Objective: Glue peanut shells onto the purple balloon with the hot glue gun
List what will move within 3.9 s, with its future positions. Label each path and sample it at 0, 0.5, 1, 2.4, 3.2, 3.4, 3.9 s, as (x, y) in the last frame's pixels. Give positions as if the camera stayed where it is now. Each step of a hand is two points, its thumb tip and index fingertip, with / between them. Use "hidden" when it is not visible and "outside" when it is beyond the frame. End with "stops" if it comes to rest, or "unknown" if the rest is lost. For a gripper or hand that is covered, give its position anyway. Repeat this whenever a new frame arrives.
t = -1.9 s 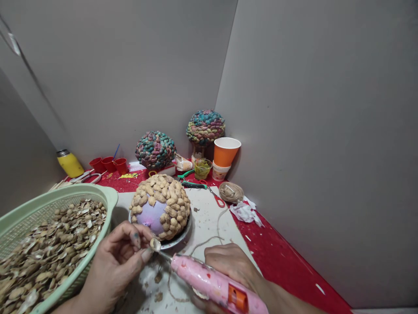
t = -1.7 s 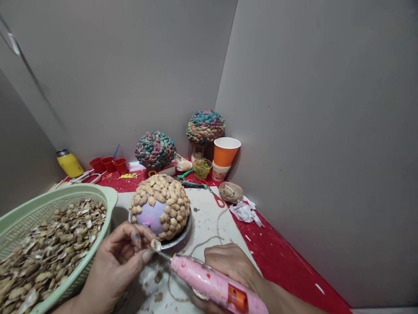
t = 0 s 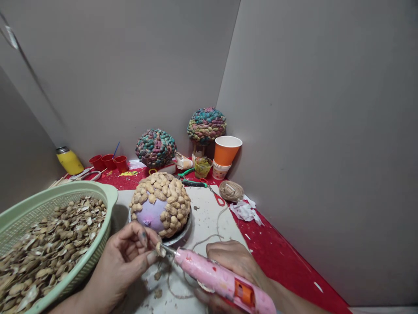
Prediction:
pink hot glue gun: (219, 280) (217, 279) (215, 279) (215, 275) (215, 276) (220, 268) (218, 267)
peanut shell half: (160, 249) (160, 248) (160, 249) (160, 248) (158, 247) (161, 250) (180, 284)
left hand: (158, 250)/(144, 249) (158, 247)/(144, 246) (157, 249)/(145, 248) (156, 248)/(143, 246) (155, 248)/(142, 248) (158, 254)/(145, 253) (180, 284)/(175, 292)
right hand: (196, 288)/(219, 288) (197, 293)/(212, 289) (195, 290)/(216, 291) (204, 291)/(215, 288) (199, 287)/(218, 287) (197, 273)/(223, 282) (204, 274)/(222, 279)

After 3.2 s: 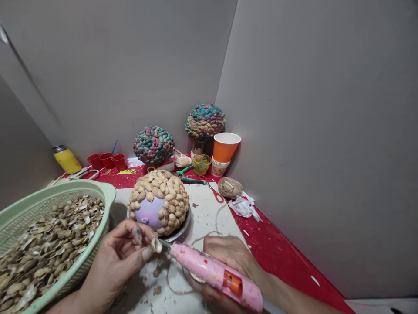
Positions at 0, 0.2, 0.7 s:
pink hot glue gun: (213, 273) (218, 266) (216, 264)
peanut shell half: (156, 245) (159, 249) (178, 281)
left hand: (153, 246)/(139, 246) (156, 252)/(143, 251) (178, 281)/(173, 289)
right hand: (196, 285)/(216, 284) (195, 271)/(221, 279) (201, 272)/(219, 276)

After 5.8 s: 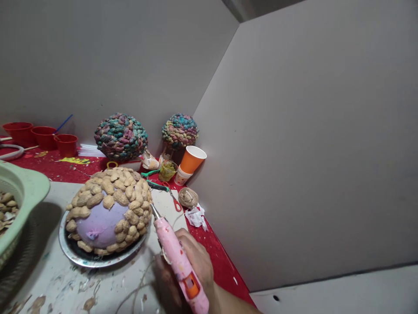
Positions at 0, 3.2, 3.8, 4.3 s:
pink hot glue gun: (178, 260) hidden hidden (211, 219)

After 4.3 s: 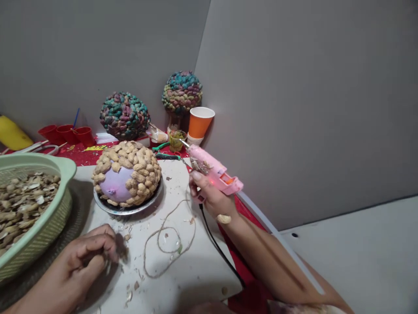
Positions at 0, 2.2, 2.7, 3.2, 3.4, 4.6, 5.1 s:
pink hot glue gun: (212, 169) (194, 181) (198, 180) (188, 219) (181, 246) (167, 248) (166, 246)
peanut shell half: (223, 219) (223, 242) (153, 234) (112, 240) (107, 242) (114, 241) (116, 241)
left hand: (114, 256)/(114, 272) (214, 247)/(228, 244) (156, 239)/(153, 238) (106, 241)/(116, 244) (101, 243)/(110, 245) (109, 241)/(116, 242) (109, 242)/(116, 243)
right hand: (191, 173)/(194, 192) (178, 186)/(189, 206) (180, 186)/(187, 206) unknown

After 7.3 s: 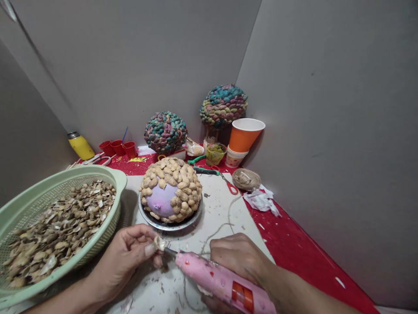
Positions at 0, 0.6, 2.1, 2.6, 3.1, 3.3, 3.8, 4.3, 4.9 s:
pink hot glue gun: (220, 282) (220, 284) (241, 190) stops
peanut shell half: (159, 243) (163, 245) (135, 228) hidden hidden hidden hidden hidden hidden
left hand: (158, 247)/(159, 245) (160, 248)/(162, 246) (122, 241)/(130, 236) (159, 196)/(164, 199) (155, 197)/(167, 199) (158, 195)/(166, 202) (165, 196)/(162, 206) (146, 164)/(143, 176) (168, 166)/(175, 157)
right hand: (197, 295)/(225, 282) (201, 298)/(229, 286) (237, 188)/(235, 185) (187, 167)/(176, 161) (185, 170)/(175, 163) (186, 172)/(174, 164) (185, 175)/(173, 165) (185, 176)/(174, 165) (184, 204)/(172, 202)

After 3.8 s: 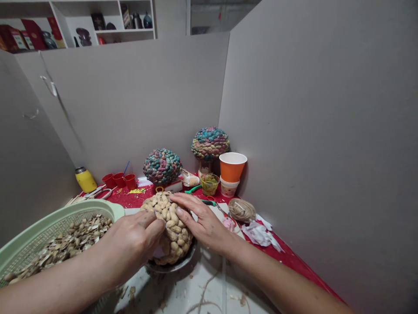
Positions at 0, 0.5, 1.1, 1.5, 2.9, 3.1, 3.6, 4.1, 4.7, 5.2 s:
left hand: (159, 231)/(157, 241) (143, 201)/(140, 212) (163, 201)/(170, 192) (164, 201)/(168, 193) (146, 183)/(153, 175) (108, 184)/(134, 165) outside unknown
right hand: (177, 210)/(168, 200) (178, 210)/(169, 200) (176, 240)/(164, 237) (171, 234)/(166, 234) (179, 226)/(172, 229) (187, 233)/(189, 245) outside outside (193, 286)/(191, 281) (225, 295)/(213, 285)

